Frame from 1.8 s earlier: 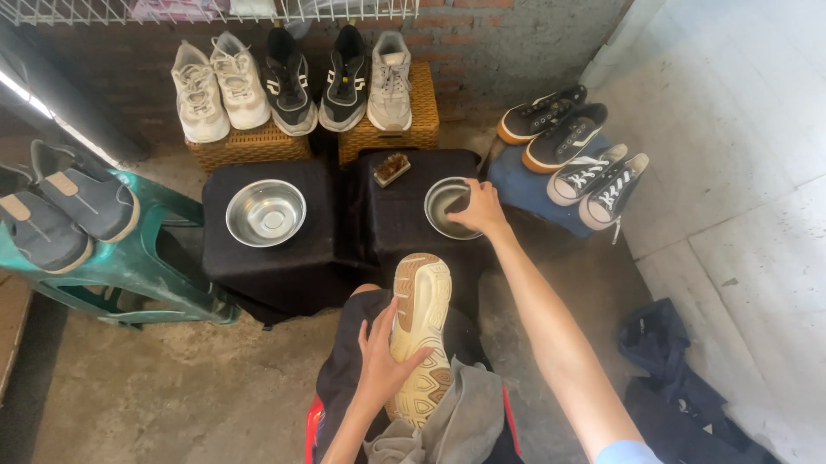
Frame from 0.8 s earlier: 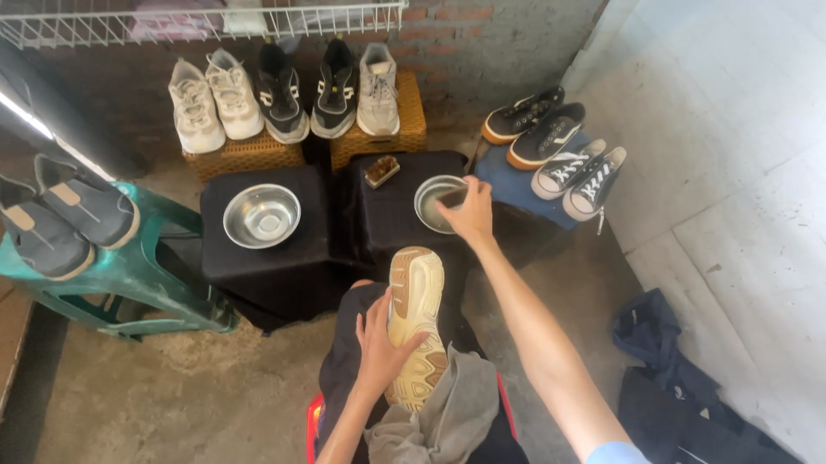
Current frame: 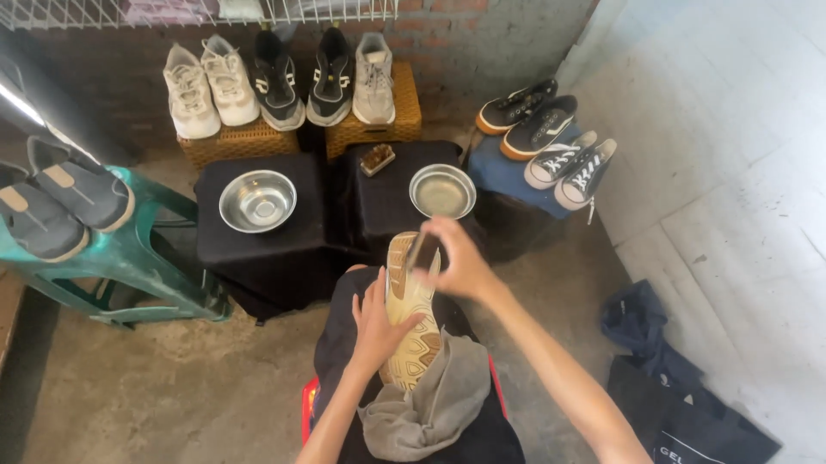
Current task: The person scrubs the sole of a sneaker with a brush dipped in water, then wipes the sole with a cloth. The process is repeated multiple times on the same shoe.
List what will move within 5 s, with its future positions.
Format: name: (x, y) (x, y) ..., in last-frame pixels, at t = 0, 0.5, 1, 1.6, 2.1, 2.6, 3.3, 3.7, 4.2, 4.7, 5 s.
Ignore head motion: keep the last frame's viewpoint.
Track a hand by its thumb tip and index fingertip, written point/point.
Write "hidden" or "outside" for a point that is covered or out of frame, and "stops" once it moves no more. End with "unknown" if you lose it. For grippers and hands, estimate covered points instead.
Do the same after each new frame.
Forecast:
dark scrubbing brush: (421, 251) (412, 279) (420, 252) (415, 270) (416, 288) (420, 248) (420, 259) (424, 221) (420, 229) (419, 254) (419, 248)
right hand: (412, 280)/(425, 227) (405, 314)/(405, 259) (421, 278)/(408, 232) (421, 297)/(404, 257) (420, 318)/(397, 270) (422, 275)/(408, 234) (422, 283)/(402, 245) (420, 250)/(413, 207) (417, 255)/(408, 212) (425, 281)/(407, 241) (427, 272)/(409, 236)

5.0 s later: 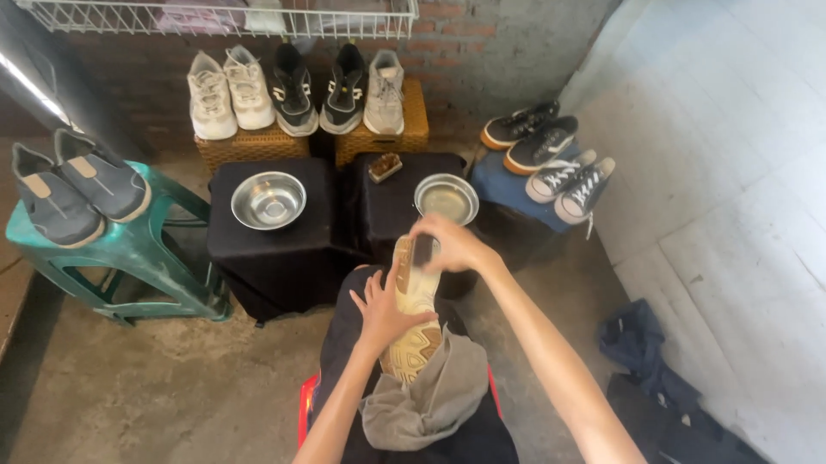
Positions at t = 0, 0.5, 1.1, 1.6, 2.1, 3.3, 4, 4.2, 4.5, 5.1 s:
dark scrubbing brush: (422, 250) (425, 257) (431, 247) (425, 274) (419, 290) (425, 246) (424, 251) (413, 288) (419, 259) (413, 283)
right hand: (428, 274)/(412, 239) (430, 283)/(414, 243) (418, 269)/(433, 229) (409, 300)/(421, 258) (414, 322)/(406, 275) (408, 270)/(421, 225) (410, 276)/(417, 230) (400, 320)/(395, 267) (403, 280)/(415, 238) (402, 315)/(399, 260)

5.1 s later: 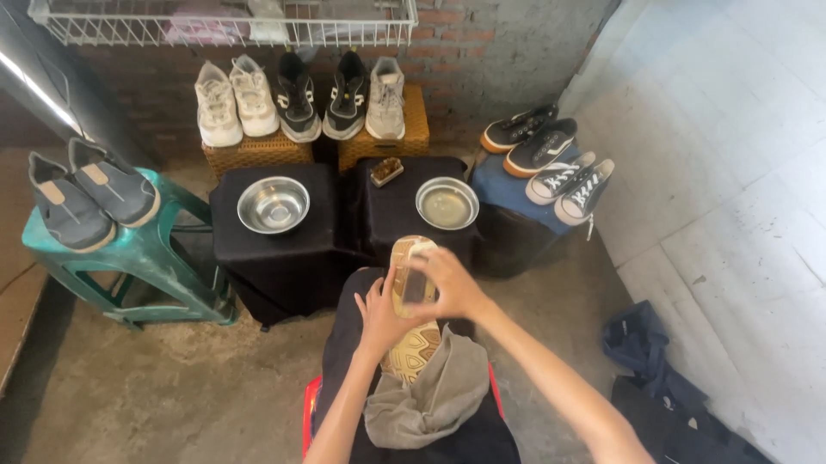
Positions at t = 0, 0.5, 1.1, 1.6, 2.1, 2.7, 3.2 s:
dark scrubbing brush: (414, 285) (421, 271) (428, 246) (423, 257) (422, 257) (414, 293) (414, 293)
right hand: (403, 316)/(401, 262) (417, 297)/(408, 250) (418, 273)/(421, 226) (414, 281)/(413, 241) (411, 284)/(411, 241) (408, 330)/(400, 277) (406, 327)/(402, 272)

